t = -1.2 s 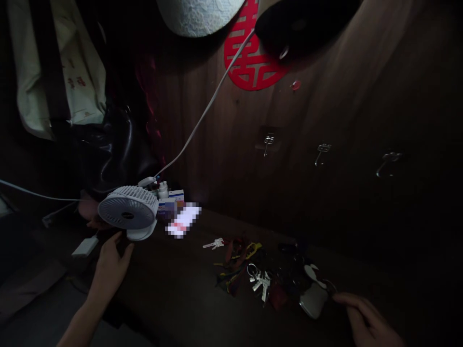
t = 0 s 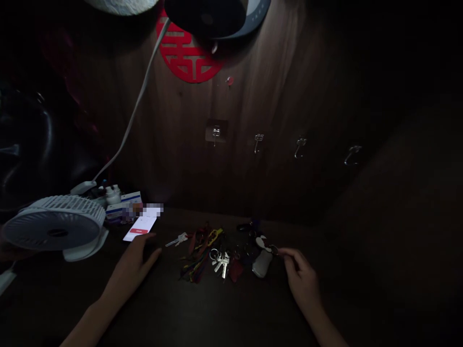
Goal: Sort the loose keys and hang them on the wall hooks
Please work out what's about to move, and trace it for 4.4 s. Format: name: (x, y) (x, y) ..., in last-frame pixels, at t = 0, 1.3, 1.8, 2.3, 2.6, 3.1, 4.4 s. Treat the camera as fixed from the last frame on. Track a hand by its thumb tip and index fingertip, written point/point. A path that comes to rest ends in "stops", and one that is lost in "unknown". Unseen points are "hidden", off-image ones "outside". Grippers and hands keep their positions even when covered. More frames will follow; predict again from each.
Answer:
key on thin red-brown cord: (192, 242) (200, 237) (190, 214) (213, 166) (214, 156) (212, 160) (212, 160)
key on red cord loop: (201, 238) hidden hidden hidden hidden hidden (192, 231)
left hand: (158, 248)/(154, 237) (210, 230)/(212, 230) (195, 204)/(195, 206) (217, 154)/(215, 156) (216, 140)/(215, 141) (212, 164)/(213, 159) (192, 217)/(197, 220)
right hand: (285, 254)/(278, 252) (262, 243)/(254, 238) (264, 242)/(258, 238) stops

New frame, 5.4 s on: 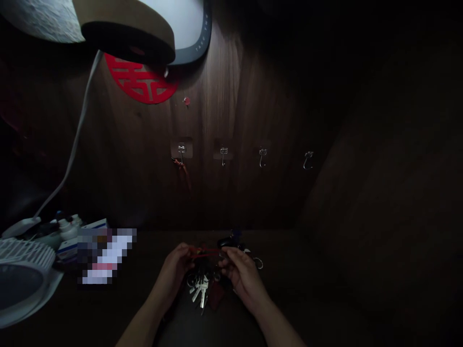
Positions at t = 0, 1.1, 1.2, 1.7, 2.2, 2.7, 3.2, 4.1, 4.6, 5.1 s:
key on red cord loop: (203, 254) (178, 181) (179, 176) (181, 172) (182, 179) stops
silver key on short red cord: hidden hidden hidden hidden hidden hidden (173, 256) (190, 253) (192, 252) (185, 209)
left hand: (192, 249)/(191, 254) (175, 170)/(172, 164) (177, 168)/(176, 162) (185, 169)/(184, 163) (180, 196)/(179, 192) (182, 256)/(182, 254) (178, 246)/(179, 251) (187, 246)/(184, 257) (190, 246)/(190, 238) (183, 209)/(185, 200)
right hand: (227, 251)/(223, 252) (221, 258)/(215, 260) (220, 257)/(215, 260) (219, 258)/(213, 263) (218, 259)/(213, 263) (214, 261)/(210, 266) (213, 263)/(209, 267) (211, 260)/(208, 261) (213, 256)/(211, 264) (210, 262)/(207, 269)

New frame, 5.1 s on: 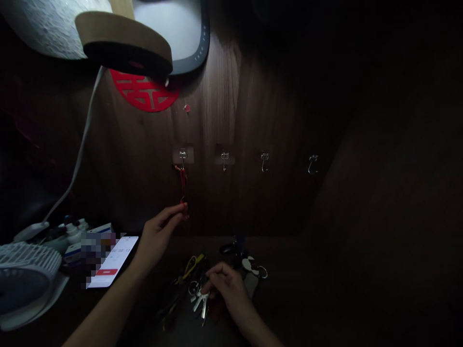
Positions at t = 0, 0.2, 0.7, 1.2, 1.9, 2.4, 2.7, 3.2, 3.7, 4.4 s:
silver key on short red cord: (184, 216) (180, 193) (183, 182) (181, 179) stops
key on dark beaded cord: (171, 308) (171, 308) (171, 308) (171, 308) (171, 308) (170, 302) (187, 281) (204, 275) (212, 279) (186, 254)
left hand: (182, 215)/(185, 206) (177, 183)/(179, 178) (185, 177)/(184, 171) (176, 203)/(177, 198) (183, 263)/(183, 270) (182, 254)/(185, 260) (190, 259)/(197, 254) (203, 276)/(211, 261) (210, 285)/(215, 279) (189, 256)/(196, 244)
right hand: (209, 271)/(208, 277) (209, 272)/(207, 279) (208, 273)/(206, 281) (206, 275)/(205, 282) (205, 276)/(204, 283) (206, 275)/(205, 281) (212, 271)/(210, 260) (213, 276)/(206, 270) (229, 254)/(230, 260) (230, 256)/(229, 246)

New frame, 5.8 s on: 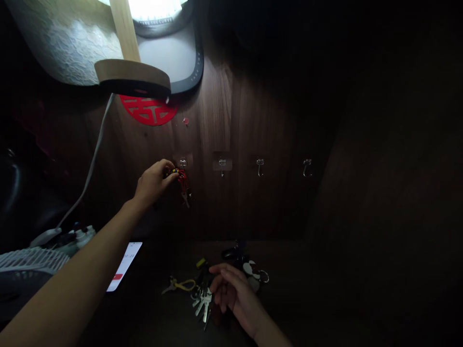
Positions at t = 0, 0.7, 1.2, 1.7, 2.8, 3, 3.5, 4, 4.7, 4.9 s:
key on dark beaded cord: (181, 183) (183, 200) stops
key on yellow cord: (182, 285) (182, 285) (182, 285) (184, 285) (196, 263) (203, 264) (208, 262) (200, 259) (186, 215) (180, 198)
left hand: (179, 175)/(176, 169) (178, 209)/(178, 203) (173, 250)/(177, 248) (181, 293)/(187, 284) (198, 260)/(206, 261) (198, 269)/(196, 252) (210, 281)/(211, 276) (191, 250)/(192, 260) (186, 204)/(189, 200) (181, 186)/(181, 182)
right hand: (221, 268)/(211, 271) (220, 269)/(212, 272) (221, 268)/(213, 270) (222, 268)/(215, 270) (216, 269)/(217, 278) (218, 271)/(216, 277) (219, 277)/(213, 275) (214, 275)/(211, 287) (217, 277)/(210, 293) (215, 277)/(210, 291)

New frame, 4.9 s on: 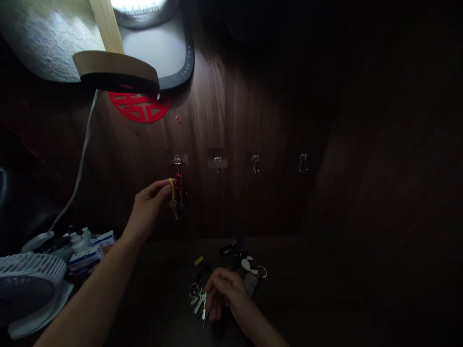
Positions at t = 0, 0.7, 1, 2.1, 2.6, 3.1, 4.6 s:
key with black loop: hidden hidden hidden (195, 277) (177, 284) (184, 262) (254, 183)
left hand: (174, 185)/(175, 181) (181, 179)/(179, 176) (178, 190)/(175, 185) (203, 279)/(204, 276) (179, 291)/(181, 288) (185, 266)/(186, 259) (193, 266)/(198, 266)
right hand: (212, 275)/(207, 289) (215, 272)/(211, 286) (231, 258)/(228, 271) (236, 256)/(233, 266) (235, 257)/(232, 267) (232, 256)/(229, 267) (260, 173)/(261, 178)

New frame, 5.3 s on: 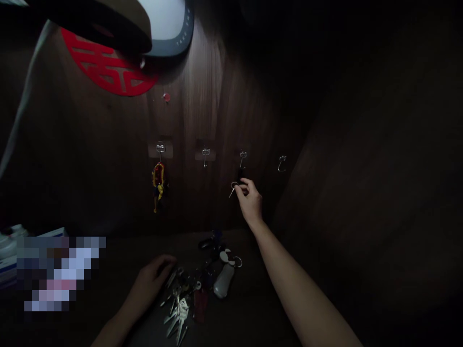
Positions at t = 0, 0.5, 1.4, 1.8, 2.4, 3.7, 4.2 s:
key with yellow-green tag: hidden hidden (179, 264) (187, 261) (200, 253) (241, 174) (239, 179)
left hand: (173, 264)/(178, 263) (174, 266)/(179, 264) (176, 259)/(178, 259) (183, 262)/(185, 260) (175, 258)/(178, 256) (179, 265)/(183, 265) (179, 266)/(183, 266)
right hand: (237, 186)/(239, 180) (224, 235)/(219, 234) (205, 256)/(197, 256) (194, 265)/(189, 258) (208, 246)/(209, 251) (241, 168)/(241, 169) (243, 176)/(242, 173)

